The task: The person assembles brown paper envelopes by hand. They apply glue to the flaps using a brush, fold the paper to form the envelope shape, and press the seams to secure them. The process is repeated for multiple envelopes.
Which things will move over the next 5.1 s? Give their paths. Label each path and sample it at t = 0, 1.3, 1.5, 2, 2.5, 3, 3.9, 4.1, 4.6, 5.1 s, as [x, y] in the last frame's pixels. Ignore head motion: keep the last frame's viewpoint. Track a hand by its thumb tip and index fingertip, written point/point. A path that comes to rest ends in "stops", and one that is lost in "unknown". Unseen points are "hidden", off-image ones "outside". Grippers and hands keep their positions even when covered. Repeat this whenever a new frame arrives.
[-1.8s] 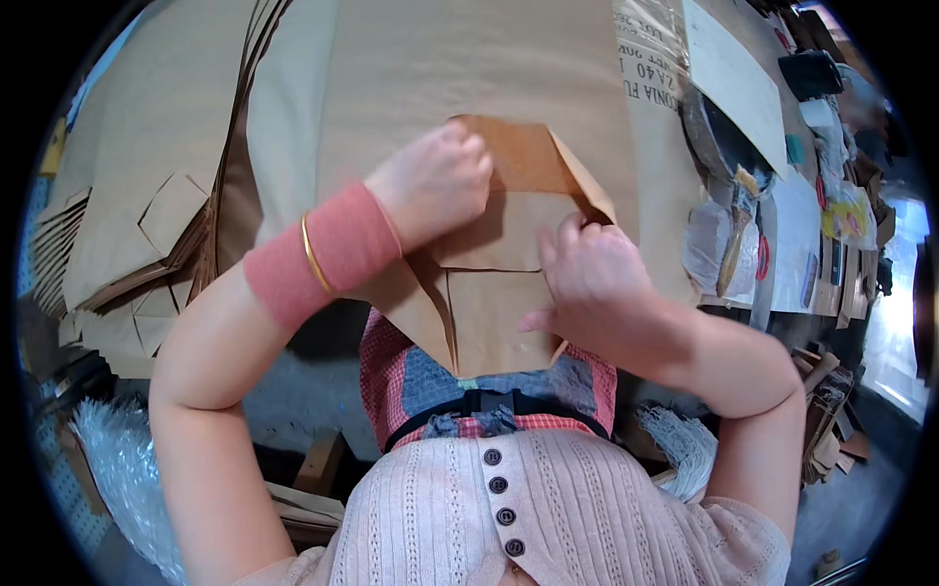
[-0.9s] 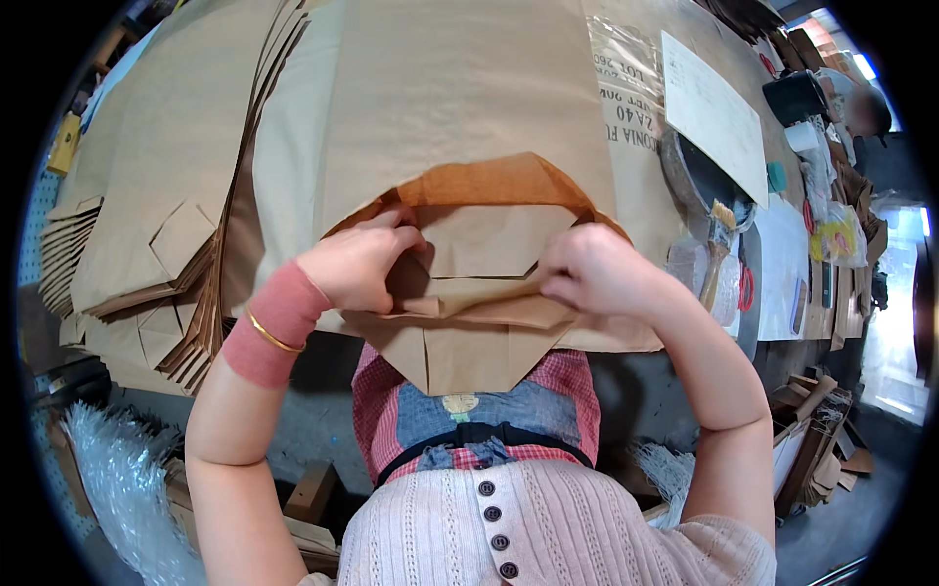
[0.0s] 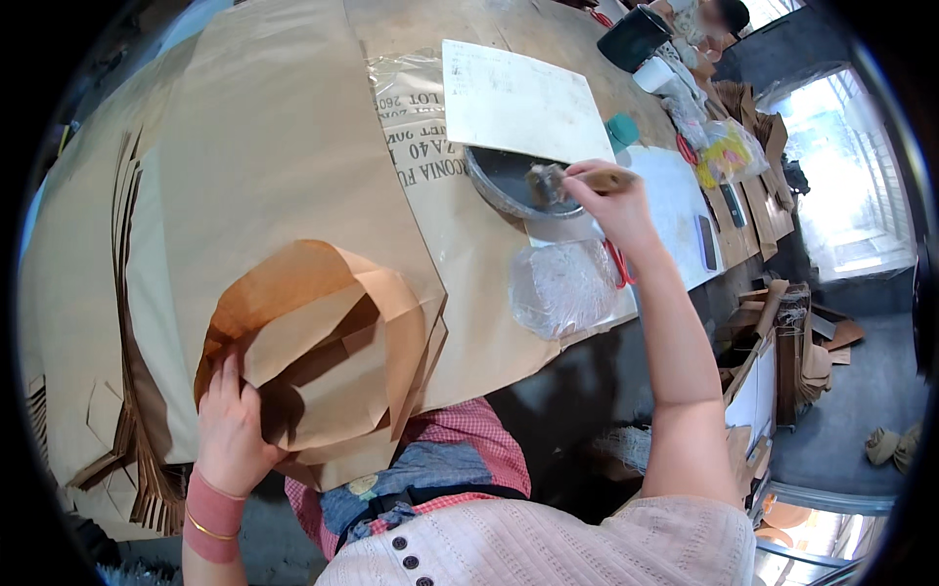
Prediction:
brown paper envelope: [286, 227] [262, 285] [267, 287] [277, 275] [281, 275] [286, 271] [288, 278] [286, 276] [276, 240] [292, 263]
wooden-handled glue brush: [580, 182] [303, 368] [388, 290] [319, 374] [385, 322] [362, 338] [349, 257] [340, 259] [319, 251] [408, 408]
left hand: [276, 443]/[250, 384] [312, 420]/[253, 316] [306, 422]/[255, 324] [287, 428]/[267, 398] [271, 366]/[266, 368] [276, 338]/[253, 348] [244, 367]/[222, 332] [286, 343]/[255, 304] [290, 356]/[261, 301] [287, 348]/[271, 297]
right hand: [568, 181]/[571, 176] [292, 356]/[295, 363] [375, 291]/[378, 297] [337, 376]/[306, 364] [378, 311]/[373, 309] [348, 336]/[352, 338] [392, 248]/[354, 252] [387, 249]/[349, 249] [357, 235]/[329, 242] [432, 422]/[405, 406]

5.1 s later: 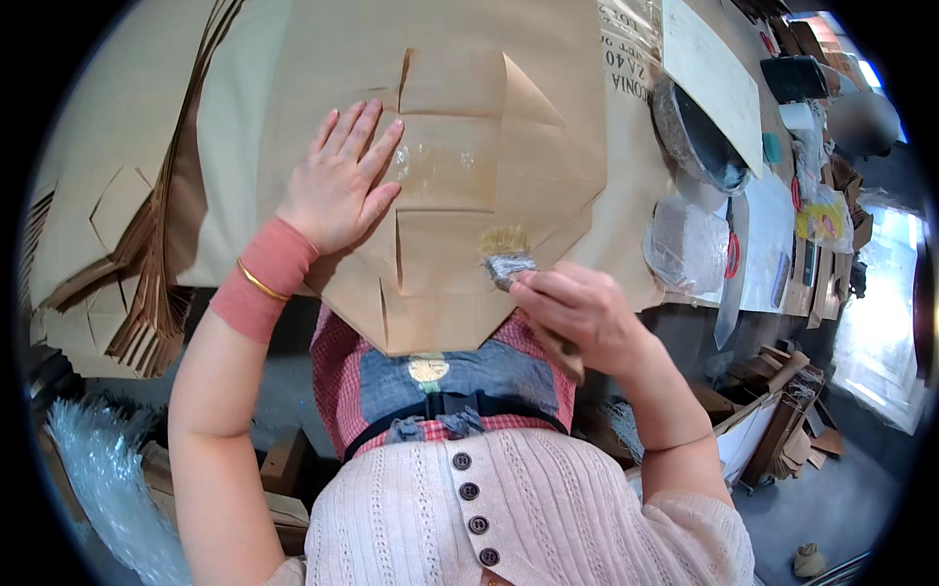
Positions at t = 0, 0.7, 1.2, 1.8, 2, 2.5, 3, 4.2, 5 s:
brown paper envelope: [437, 95] [436, 106] [428, 115] [438, 85] [434, 76] [433, 62] [435, 37] [436, 82] [440, 82]
wooden-handled glue brush: [528, 297] [465, 272] [541, 275] [562, 99] [543, 58] [434, 58] [463, 35] [713, 214] [713, 214]
left hand: [387, 185]/[394, 122] [395, 155]/[400, 126] [383, 153]/[392, 123] [385, 168]/[399, 135] [380, 169]/[395, 135] [389, 174]/[375, 135] [390, 167]/[374, 144] [322, 199]/[347, 156] [353, 217]/[345, 208]
right hand: [537, 322]/[522, 295] [458, 257]/[459, 261] [547, 286]/[541, 260] [549, 91]/[548, 94] [526, 55]/[526, 55] [426, 53]/[435, 59] [449, 28]/[456, 26] [549, 211]/[515, 173] [529, 227]/[536, 223]

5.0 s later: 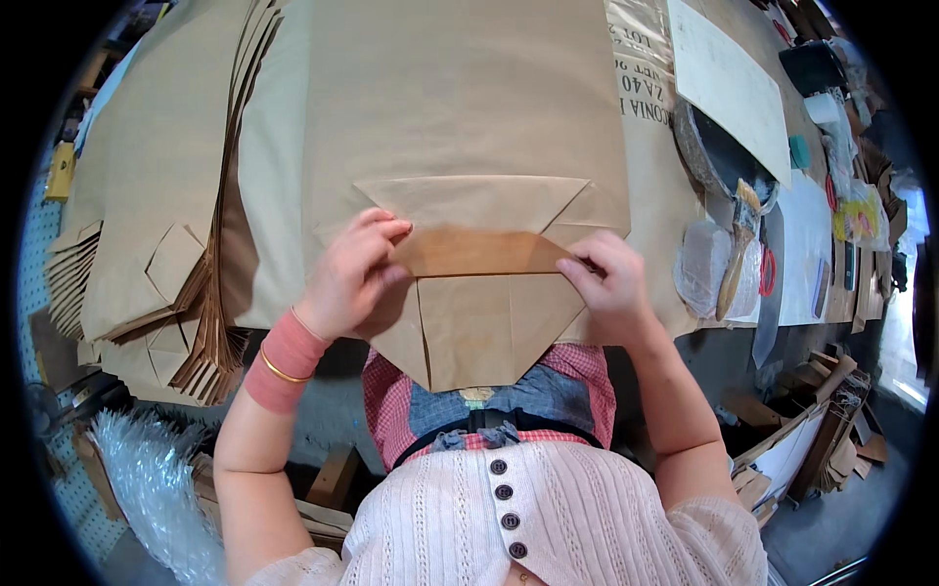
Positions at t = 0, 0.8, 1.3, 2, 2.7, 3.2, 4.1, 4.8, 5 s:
brown paper envelope: [467, 132] [463, 118] [451, 98] [120, 179] [164, 172] stops
brown paper envelope: hidden hidden hidden [427, 102] [459, 137] [462, 140] [473, 165] [458, 160] [441, 168]
left hand: [398, 268]/[390, 260] [446, 266]/[458, 192] [459, 257]/[471, 204] [116, 286]/[111, 265] [407, 206]/[395, 167] [433, 292]/[437, 221] [411, 221]/[392, 185] [375, 212]/[397, 193] [385, 217]/[401, 205]
right hand: [563, 268]/[570, 263] [484, 261]/[483, 198] [590, 228]/[629, 158] [520, 233]/[509, 206] [548, 205]/[561, 173] [524, 281]/[497, 217] [536, 234]/[534, 221] [393, 241]/[406, 241] [449, 237]/[448, 218]

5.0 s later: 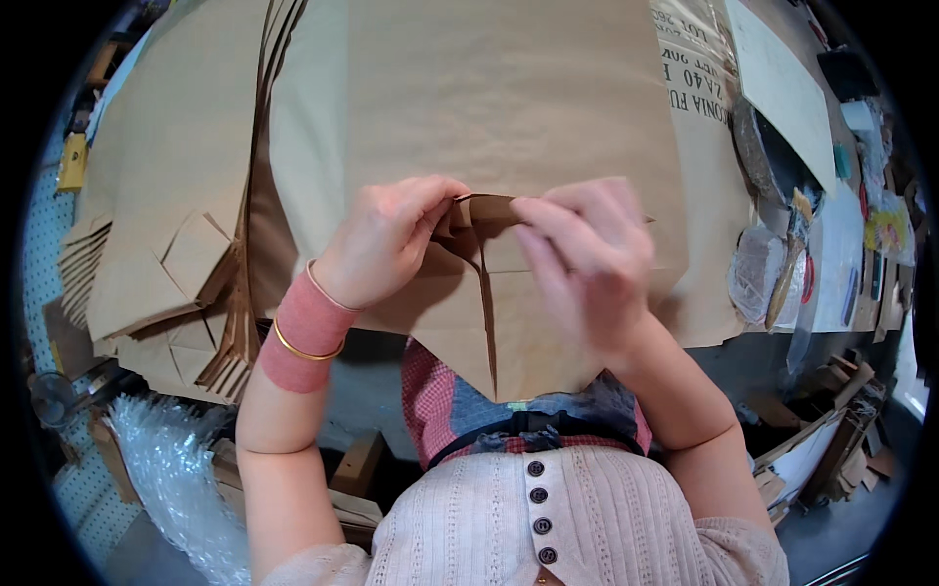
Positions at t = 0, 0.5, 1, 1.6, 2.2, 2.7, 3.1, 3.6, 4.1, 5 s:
brown paper envelope: [511, 154] [497, 157] [501, 165] [500, 166] [498, 172] [495, 172] [496, 174] [494, 177] [491, 182] [487, 181]
left hand: [444, 205]/[463, 192] [452, 208]/[467, 195] [452, 211]/[469, 196] [441, 214]/[461, 204] [446, 226]/[460, 213] [449, 221]/[453, 218] [451, 222]/[455, 217] [451, 220]/[456, 218] [450, 221]/[459, 214] [445, 211]/[457, 205]
right hand: [521, 231]/[523, 211] [531, 220]/[530, 197] [525, 220]/[528, 191] [501, 216]/[504, 212] [484, 216]/[496, 220] [482, 227]/[493, 229] [482, 235]/[488, 232] [484, 245]/[490, 239] [488, 236]/[485, 222] [482, 222]/[494, 224]

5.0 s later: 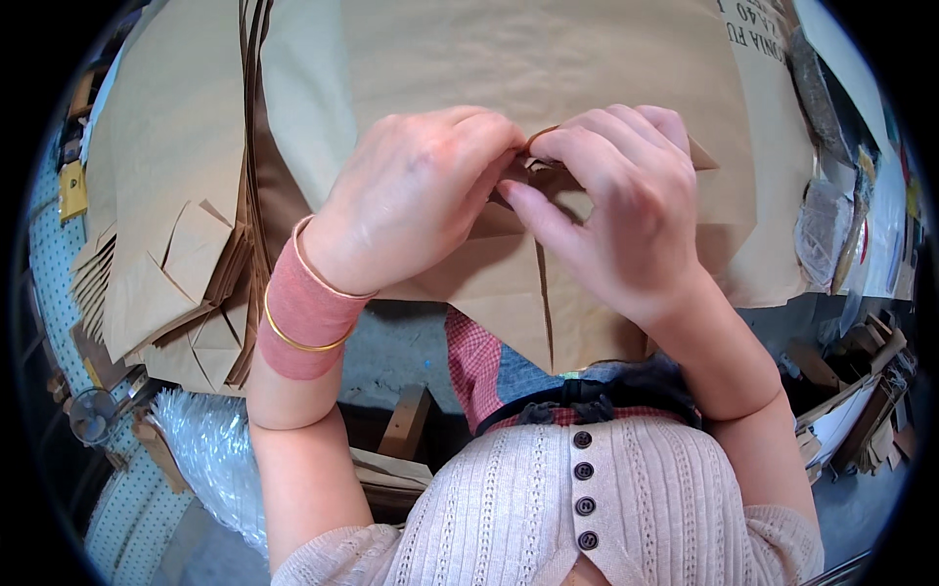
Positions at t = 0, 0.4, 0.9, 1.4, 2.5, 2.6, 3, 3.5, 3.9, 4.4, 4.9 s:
left hand: [490, 157]/[503, 150] [495, 160]/[505, 152] [496, 158]/[500, 154] [490, 155]/[491, 155] [472, 173]/[496, 167] [476, 174]/[498, 170] [480, 176]/[494, 167] [487, 178]/[496, 168] [498, 177]/[499, 168] [488, 179]/[484, 173] [485, 177]/[479, 170]
right hand: [539, 168]/[555, 171] [543, 170]/[554, 178] [544, 191]/[546, 182] [562, 205]/[567, 204] [548, 209]/[550, 200] [550, 209]/[551, 203] [554, 199]/[562, 202] [564, 210]/[549, 181] [566, 206]/[561, 186] [551, 220]/[546, 203] [544, 222]/[548, 215]

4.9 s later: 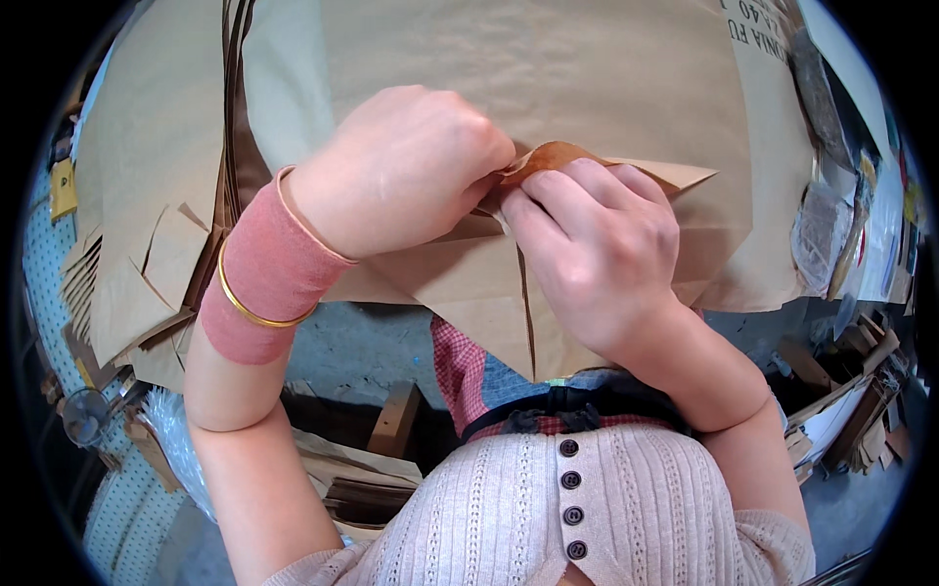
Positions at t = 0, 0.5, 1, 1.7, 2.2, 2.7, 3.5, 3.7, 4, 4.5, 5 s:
right hand: [530, 224]/[535, 217] [536, 225]/[543, 224] [538, 210]/[529, 200] [547, 230]/[557, 218] [549, 239]/[555, 233] [530, 248]/[519, 215] [530, 258]/[523, 226] [525, 253]/[518, 216] [529, 255]/[509, 214] [525, 262]/[523, 231] [523, 263]/[522, 240]

